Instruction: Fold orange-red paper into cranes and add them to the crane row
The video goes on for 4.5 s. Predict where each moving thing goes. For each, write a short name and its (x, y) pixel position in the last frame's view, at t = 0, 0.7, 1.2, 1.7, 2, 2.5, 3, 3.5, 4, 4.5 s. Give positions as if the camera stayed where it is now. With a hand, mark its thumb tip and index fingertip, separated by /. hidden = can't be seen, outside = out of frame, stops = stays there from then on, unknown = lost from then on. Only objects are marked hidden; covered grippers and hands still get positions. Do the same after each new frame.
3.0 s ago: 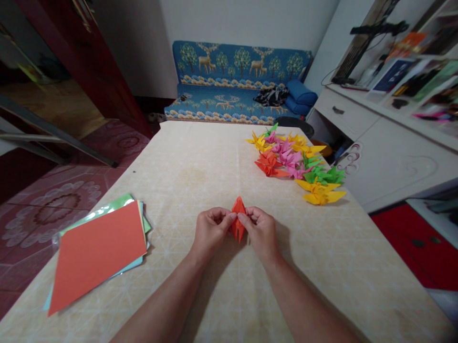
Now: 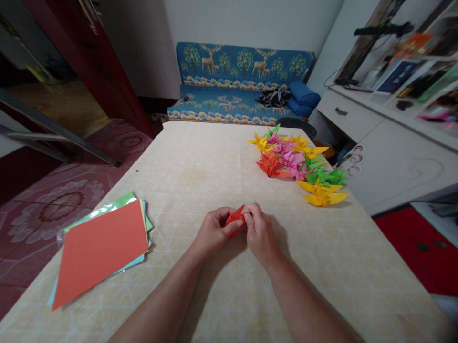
orange-red paper crane: (235, 218) (242, 211) (243, 218) (240, 211) (239, 215) (238, 215) (238, 217) (239, 215) (243, 209) (276, 181)
left hand: (245, 221)/(243, 220) (238, 212)/(234, 214) (235, 212)/(238, 219) (234, 209)/(232, 215) (231, 211)/(227, 220) (227, 215)/(225, 220) (232, 213)/(233, 216) (227, 212)/(226, 219) (225, 208)/(227, 216) (226, 206)/(227, 216)
right hand: (247, 214)/(245, 219) (255, 206)/(251, 214) (255, 205)/(241, 204) (247, 210)/(246, 209) (251, 209)/(256, 218) (252, 214)/(256, 220) (247, 212)/(248, 211) (253, 210)/(254, 209) (258, 205)/(259, 205) (293, 180)/(293, 181)

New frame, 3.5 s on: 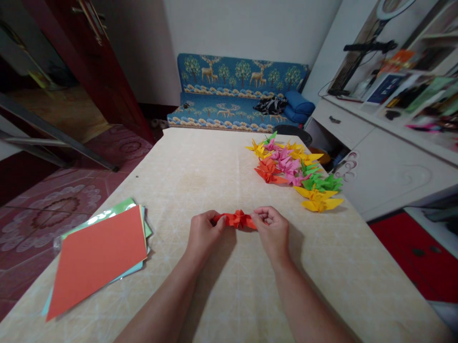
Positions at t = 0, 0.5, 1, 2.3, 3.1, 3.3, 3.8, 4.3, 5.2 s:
orange-red paper crane: (238, 220) (241, 215) (274, 186) stops
orange-red square paper sheet: (100, 255) (100, 255) (100, 255) (99, 249) (215, 242) (228, 253) (250, 225) (257, 231) (238, 232)
left hand: (226, 218)/(225, 225) (224, 214)/(226, 221) (225, 212)/(226, 221) (116, 259)/(116, 250) (220, 249)/(218, 254) (209, 237)/(217, 233) (212, 253)/(221, 225) (206, 249)/(209, 214) (220, 226)/(215, 230)
right hand: (252, 215)/(252, 215) (257, 210)/(258, 211) (290, 186)/(290, 187) (249, 227)/(248, 224) (247, 242)/(240, 224) (260, 239)/(248, 230) (273, 224)/(273, 224) (278, 238)/(277, 237) (260, 235)/(262, 232)

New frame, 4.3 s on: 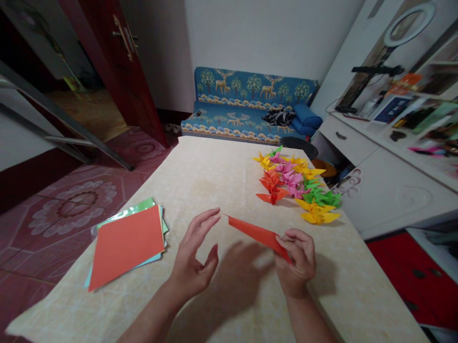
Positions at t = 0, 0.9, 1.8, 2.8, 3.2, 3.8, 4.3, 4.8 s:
orange-red square paper sheet: (259, 235) (242, 235) (245, 229) (245, 227) (246, 227) (244, 227) stops
left hand: (217, 246)/(222, 218) (226, 229)/(222, 232) (225, 225)/(221, 228) (222, 222)/(220, 226) (222, 222)/(219, 226) (222, 221)/(220, 226) (221, 221)/(219, 225) (221, 223)/(227, 222)
right hand: (276, 244)/(275, 242) (261, 241)/(263, 238) (265, 239)/(259, 236) (265, 238)/(260, 236) (266, 237)/(260, 234) (264, 238)/(260, 235) stops

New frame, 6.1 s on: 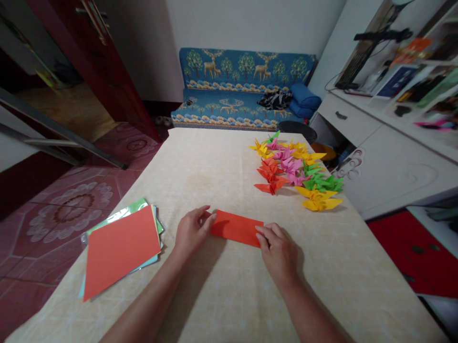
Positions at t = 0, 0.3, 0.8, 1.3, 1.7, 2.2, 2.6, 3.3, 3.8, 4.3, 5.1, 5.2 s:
orange-red square paper sheet: (237, 229) (237, 228) (243, 220) (251, 238) (260, 233) (248, 245) (248, 244) (245, 232) (246, 242) (234, 244) (237, 246) (236, 247)
left hand: (216, 216)/(212, 208) (223, 223)/(219, 209) (230, 213)/(224, 212) (240, 240)/(233, 225) (237, 252)/(241, 256) (238, 247)/(244, 249) (238, 247)/(242, 248) (229, 229)/(234, 233) (231, 233)/(235, 220) (233, 230)/(234, 227) (241, 235)/(247, 234) (241, 236)/(247, 232)
right hand: (263, 234)/(257, 229) (263, 233)/(259, 226) (270, 227)/(269, 220) (270, 222)/(279, 209) (227, 252)/(240, 216) (248, 231)/(253, 205) (250, 244)/(256, 215) (249, 247)/(245, 229) (250, 231)/(244, 229) (246, 254)/(238, 242) (251, 237)/(248, 242) (249, 238)/(246, 241)

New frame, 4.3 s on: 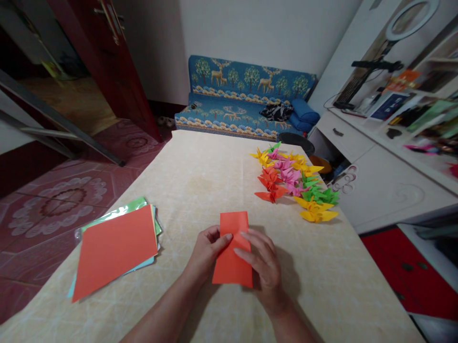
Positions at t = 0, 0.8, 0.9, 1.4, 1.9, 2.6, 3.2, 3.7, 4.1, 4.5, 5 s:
orange-red square paper sheet: (234, 250) (237, 252) (235, 253) (238, 251) (239, 252) (244, 250) (244, 247) (243, 247) (242, 248) (241, 252) (254, 278)
left hand: (233, 236)/(234, 233) (241, 241)/(246, 241) (241, 242)/(247, 239) (242, 244)/(247, 243) (241, 245)/(247, 243) (235, 239)/(230, 232) (237, 239)/(241, 241) (236, 241)/(236, 244) (234, 239)/(234, 244) (233, 240)/(228, 247) (249, 269)/(260, 269)
right hand: (246, 260)/(239, 249) (251, 244)/(247, 249) (249, 245)/(245, 248) (254, 243)/(252, 244) (255, 243)/(254, 247) (259, 247)/(260, 248) (259, 244)/(259, 246) (257, 241)/(260, 246) (257, 242)/(259, 248) (256, 243)/(258, 250) (255, 250)/(260, 247)

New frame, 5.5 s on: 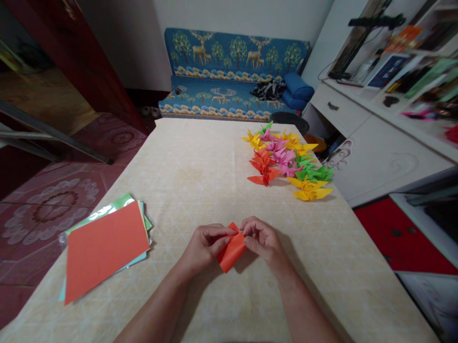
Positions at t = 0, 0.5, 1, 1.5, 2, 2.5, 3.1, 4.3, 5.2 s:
orange-red square paper sheet: (232, 249) (232, 243) (231, 239) (230, 238) (237, 241) (232, 229) (241, 245) (234, 258) (237, 248)
left hand: (232, 238)/(238, 235) (230, 235)/(239, 233) (227, 232)/(234, 230) (226, 230)/(233, 228) (233, 236)/(237, 234) (229, 229)/(230, 226) (233, 233)/(231, 229) (234, 237)/(233, 238) (236, 237)/(230, 246)
right hand: (246, 237)/(246, 236) (236, 240)/(240, 249) (238, 236)/(241, 246) (237, 235)/(244, 232) (248, 225)/(245, 227) (240, 231)/(241, 239) (249, 227)/(250, 237) (239, 237)/(239, 245) (235, 237)/(238, 238)

